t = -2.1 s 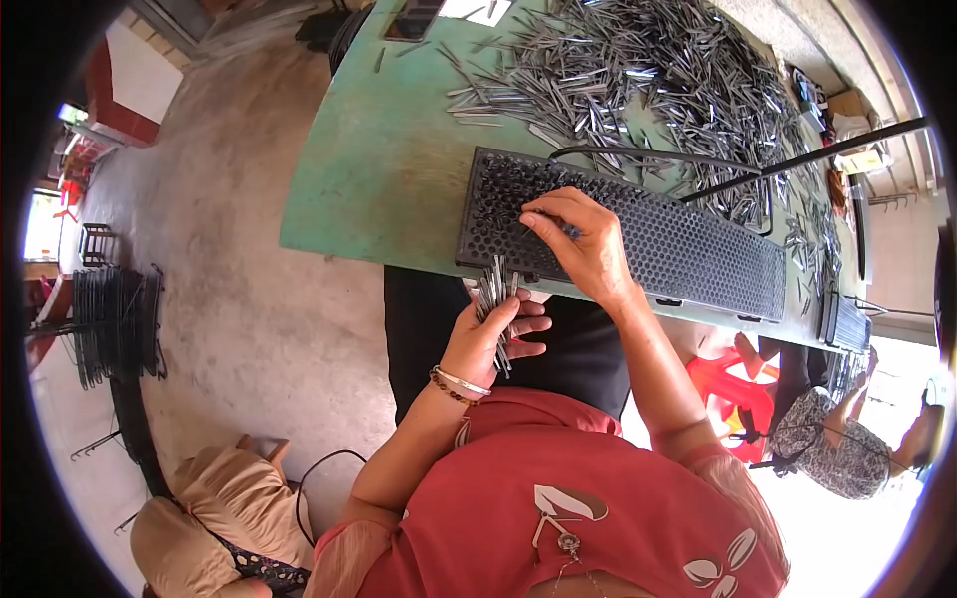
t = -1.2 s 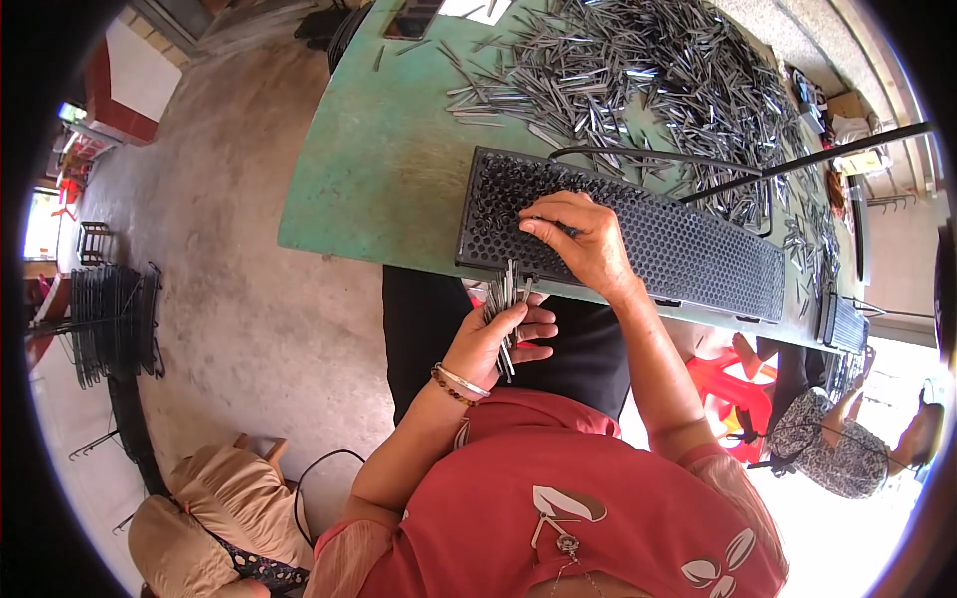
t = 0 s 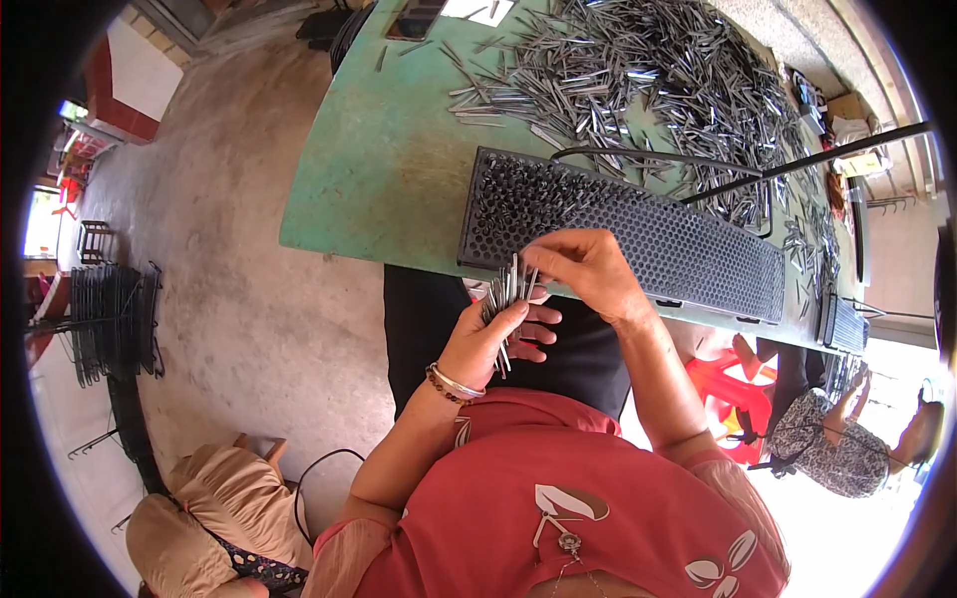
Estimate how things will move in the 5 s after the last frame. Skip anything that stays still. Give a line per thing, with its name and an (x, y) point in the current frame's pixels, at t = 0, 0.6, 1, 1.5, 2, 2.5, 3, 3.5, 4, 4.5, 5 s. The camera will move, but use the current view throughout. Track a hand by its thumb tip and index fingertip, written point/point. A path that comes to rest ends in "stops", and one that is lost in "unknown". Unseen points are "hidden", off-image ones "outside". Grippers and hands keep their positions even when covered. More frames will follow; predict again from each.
bundle of thin gray metal strips: (505, 299) (489, 302) (493, 304) (498, 306) (494, 304) (470, 301) (459, 302) (466, 304) (472, 303) (488, 307) (481, 311)
right hand: (531, 258)/(527, 258) (529, 229)/(531, 211) (519, 240)/(517, 224) (516, 238)/(514, 222) (517, 268)/(512, 270) (499, 262)/(494, 253) (504, 219)/(502, 207) (494, 240)/(487, 222) (501, 285)/(499, 277) (511, 272)/(509, 267) (519, 222)/(519, 206)

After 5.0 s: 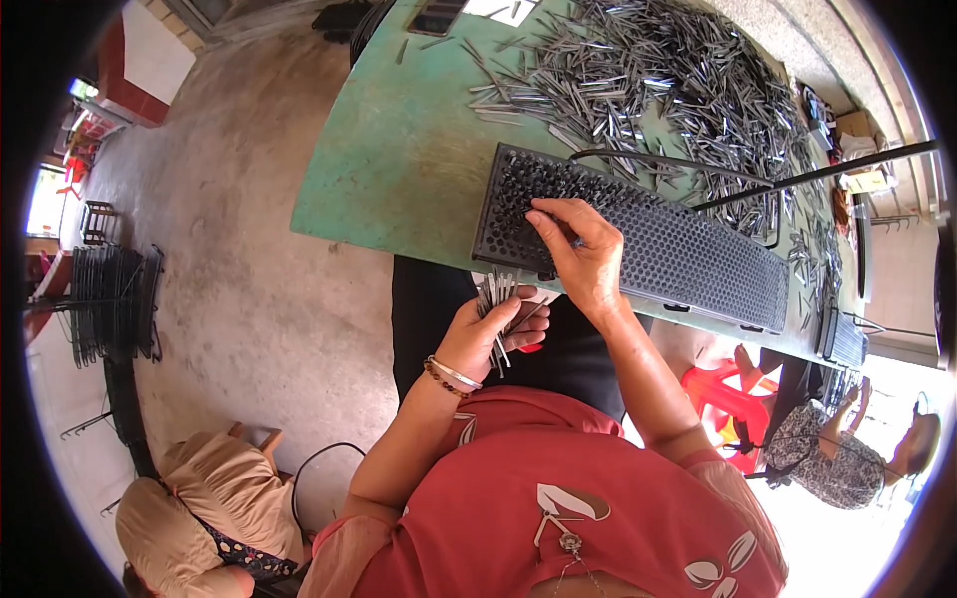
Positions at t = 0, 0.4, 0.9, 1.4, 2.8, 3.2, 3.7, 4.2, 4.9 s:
thin gray metal strip: hidden hidden (514, 300) (538, 283) hidden hidden hidden hidden hidden
left hand: (513, 297)/(531, 290) (512, 298)/(530, 292) (500, 291)/(520, 282) (525, 297)/(542, 289) (524, 302)/(543, 299) (529, 305)/(549, 302) (528, 301)/(550, 297) (528, 303)/(549, 298) (499, 300)/(524, 289)
right hand: (537, 219)/(538, 204) (522, 234)/(524, 215) (528, 275)/(526, 263) (545, 262)/(543, 259) (538, 241)/(539, 228) (535, 249)/(534, 232) (540, 242)/(540, 221) (533, 281)/(531, 275) (507, 223)/(504, 208)

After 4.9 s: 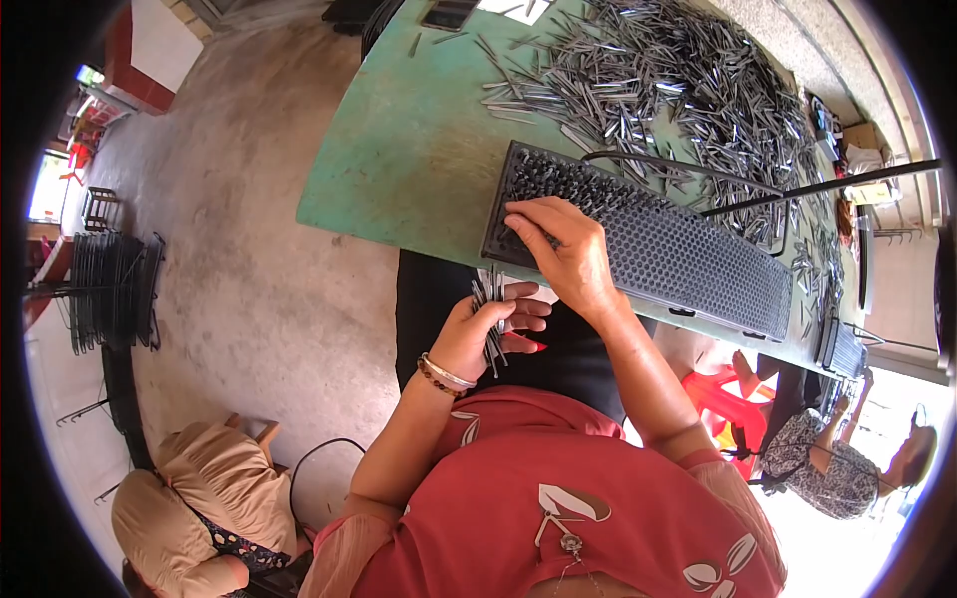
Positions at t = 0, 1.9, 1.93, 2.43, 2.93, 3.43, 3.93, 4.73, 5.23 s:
bundle of thin gray metal strips: (489, 309) (524, 302) (523, 302) (542, 313) (532, 318) (541, 315) (528, 305) (530, 313) (543, 308)
thin gray metal strip: hidden hidden hidden hidden hidden (556, 290) (575, 283) hidden hidden
thin gray metal strip: hidden hidden hidden hidden hidden hidden hidden (567, 289) (595, 267)
left hand: (508, 299)/(532, 289) (538, 291)/(554, 294) (540, 292)/(556, 294) (564, 298)/(579, 303) (545, 322)/(567, 303) (555, 317)/(580, 306) (558, 296)/(566, 297) (551, 301)/(565, 296) (568, 299)/(585, 295)
right hand: (519, 222)/(517, 206) (563, 240)/(570, 222) (562, 247)/(568, 229) (599, 227)/(600, 216) (574, 242)/(578, 226) (578, 262)/(577, 253) (582, 260)/(576, 259) (581, 232)/(587, 215) (611, 248)/(607, 237)

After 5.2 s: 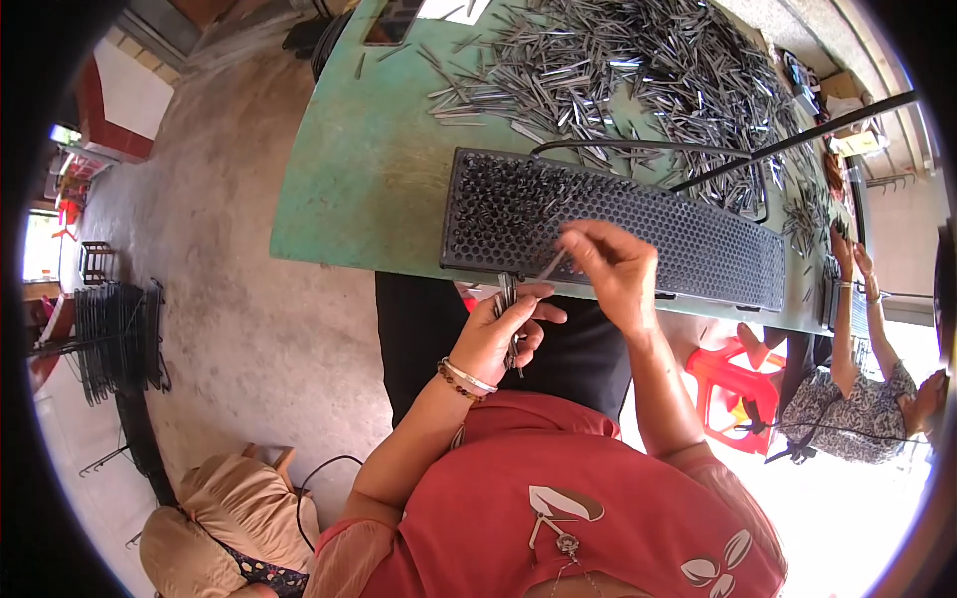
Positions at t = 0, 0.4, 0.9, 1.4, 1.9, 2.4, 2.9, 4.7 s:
bundle of thin gray metal strips: (508, 311) (518, 312) (518, 312) (520, 320) (487, 366) (485, 351) (470, 339) (443, 319)
left hand: (532, 299)/(551, 292) (537, 306)/(556, 302) (541, 309)/(562, 305) (534, 335)/(557, 310) (500, 376)/(517, 353) (499, 356)/(520, 344) (488, 337)/(506, 316) (469, 309)/(481, 305)
right hand: (567, 242)/(563, 230) (546, 228)/(544, 212) (544, 277)/(539, 275) (565, 212)/(566, 198) (551, 234)/(550, 212) (493, 320)/(491, 317) (509, 251)/(509, 238) (496, 262)/(494, 247)

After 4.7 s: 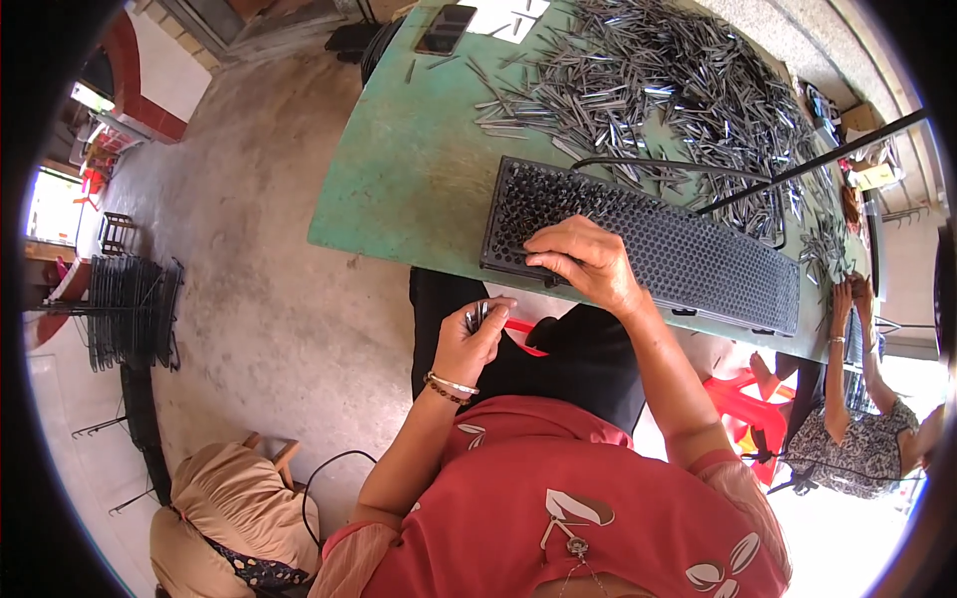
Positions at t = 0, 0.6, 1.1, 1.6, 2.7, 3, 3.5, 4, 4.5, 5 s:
bundle of thin gray metal strips: (477, 317) (479, 318) (497, 330) (509, 336) (521, 321) (519, 319) (503, 296) (515, 296) (502, 296) (515, 305)
left hand: (503, 308)/(514, 307) (506, 311)/(517, 310) (509, 327)/(533, 313) (523, 322)/(546, 315) (532, 307)/(558, 307) (532, 304)/(556, 299) (520, 292)/(535, 288) (535, 291)/(538, 288) (523, 289)/(527, 284) (536, 305)/(539, 301)
right hand: (536, 264)/(536, 249) (533, 262)/(533, 249) (521, 259)/(521, 244) (519, 258)/(519, 241) (541, 294)/(539, 288) (563, 240)/(561, 227) (564, 241)/(566, 228) (556, 257)/(558, 247) (553, 255)/(553, 246) (567, 257)/(571, 250)

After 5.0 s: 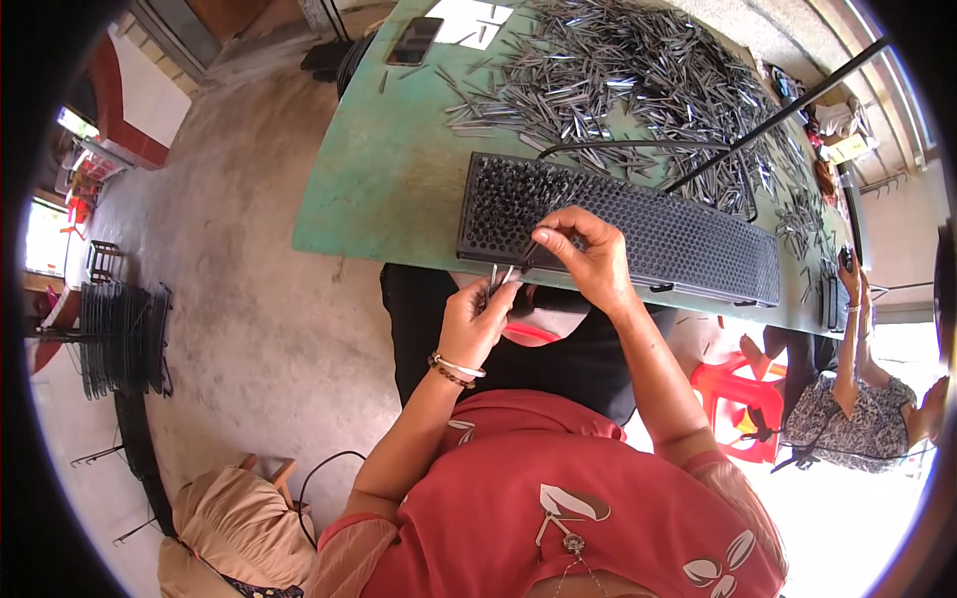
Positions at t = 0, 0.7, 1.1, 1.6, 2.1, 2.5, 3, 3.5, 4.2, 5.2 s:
bundle of thin gray metal strips: (492, 292) (506, 316) (508, 316) (510, 316) (512, 317) (520, 307) (567, 300) (576, 301) (576, 297) (576, 278)
thin gray metal strip: hidden (520, 295) (521, 289) (523, 290) (525, 289) (532, 284) (592, 213) hidden hidden hidden
left hand: (512, 289)/(516, 287) (515, 309)/(532, 304) (513, 305)/(533, 300) (514, 302)/(537, 298) (516, 303)/(539, 301) (527, 294)/(549, 290) (577, 294)/(597, 286) (583, 305)/(602, 292) (583, 298)/(602, 292) (581, 282)/(595, 281)
right hand: (537, 239)/(541, 232) (523, 234)/(531, 222) (522, 238)/(526, 225) (517, 248)/(518, 231) (517, 247)/(521, 231) (541, 265)/(539, 260) (610, 206)/(608, 203) (590, 196)/(593, 185) (584, 202)/(585, 187) (576, 253)/(575, 247)

